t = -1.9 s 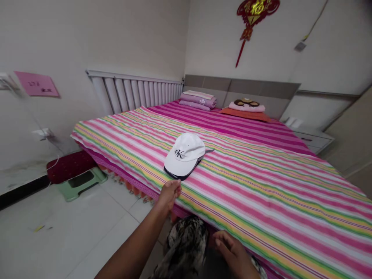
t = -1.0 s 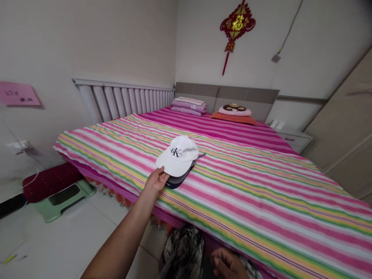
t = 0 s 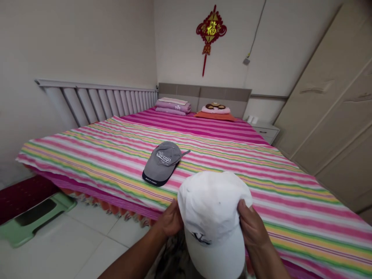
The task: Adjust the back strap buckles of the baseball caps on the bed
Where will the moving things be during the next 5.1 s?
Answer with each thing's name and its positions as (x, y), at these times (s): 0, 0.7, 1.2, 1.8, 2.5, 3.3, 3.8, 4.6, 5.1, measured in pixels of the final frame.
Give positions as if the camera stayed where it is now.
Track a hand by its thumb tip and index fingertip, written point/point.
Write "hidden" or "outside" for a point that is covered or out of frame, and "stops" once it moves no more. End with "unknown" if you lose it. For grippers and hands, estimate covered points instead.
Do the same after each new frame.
white CK baseball cap: (214, 215) (213, 244) (209, 254) (199, 263) (204, 264) stops
left hand: (179, 197)/(187, 198) (182, 208)/(190, 202) (193, 206)/(193, 206) (198, 208)/(199, 212) (203, 209)/(203, 211) (203, 209)/(202, 212) (205, 210)/(205, 214) (208, 212)/(206, 217) (209, 214)/(209, 217)
right hand: (239, 198)/(224, 185) (247, 221)/(243, 224) (255, 238)/(256, 242) (242, 196)/(236, 213) (218, 210)/(226, 223) (215, 212)/(219, 221) (214, 212)/(219, 221) (216, 215)/(219, 222) (217, 215)/(218, 223)

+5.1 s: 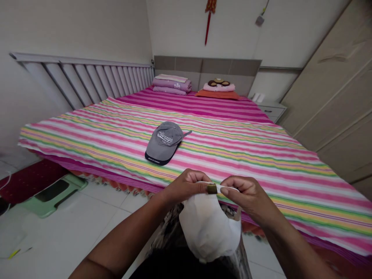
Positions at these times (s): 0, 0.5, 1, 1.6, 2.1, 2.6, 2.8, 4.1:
white CK baseball cap: (209, 228) (208, 229) (210, 224) (204, 226) (201, 227) (202, 228) (200, 227) (200, 225)
left hand: (213, 186)/(212, 189) (214, 188)/(212, 191) (215, 187)/(215, 188) (207, 188)/(210, 182) (209, 194)/(212, 180) (211, 194)/(212, 183) (211, 193)/(213, 184) (205, 192)/(204, 185)
right hand: (220, 187)/(221, 194) (220, 191)/(221, 197) (222, 189)/(224, 196) (215, 184)/(218, 191) (211, 185)/(214, 191) (214, 186)/(217, 194) (215, 185)/(219, 191) (214, 187)/(212, 191)

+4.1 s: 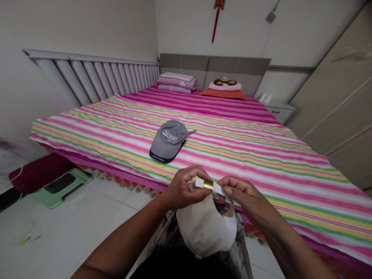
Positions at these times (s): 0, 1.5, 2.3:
white CK baseball cap: (205, 224) (225, 245) (222, 252)
left hand: (211, 191)/(210, 184) (228, 207)/(218, 192) (225, 199)/(219, 204)
right hand: (221, 187)/(218, 191) (233, 191)/(236, 199) (225, 200)/(232, 209)

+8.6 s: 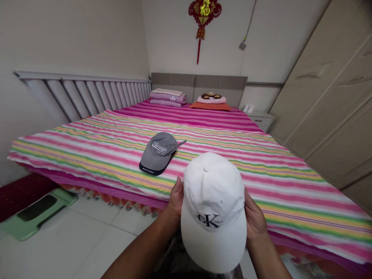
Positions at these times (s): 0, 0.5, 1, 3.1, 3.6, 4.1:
white CK baseball cap: (213, 209) (220, 212) (222, 213) (238, 221) (236, 221) (221, 206)
left hand: (181, 177)/(199, 178) (183, 175)/(204, 177) (189, 172)/(211, 172) (209, 187)/(234, 194) (207, 188)/(231, 194) (198, 179)/(224, 184)
right hand: (242, 189)/(231, 185) (240, 198)/(240, 199) (245, 197)/(243, 201) unknown

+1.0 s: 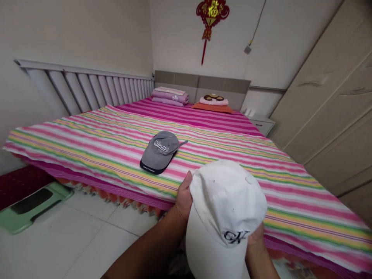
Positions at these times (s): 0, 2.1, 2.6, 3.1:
white CK baseball cap: (226, 216) (242, 225) (240, 225) (225, 209)
left hand: (193, 172)/(215, 173) (212, 189)/(237, 197) (209, 189)/(234, 197) (201, 181)/(227, 186)

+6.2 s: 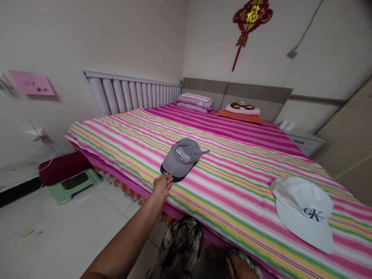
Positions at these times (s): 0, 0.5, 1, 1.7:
gray baseball cap with white lettering: (182, 157) (184, 154) (204, 140) (233, 235)
left hand: (168, 173)/(168, 174) (175, 162)/(173, 160) (195, 158)/(195, 148) (193, 192)/(213, 194)

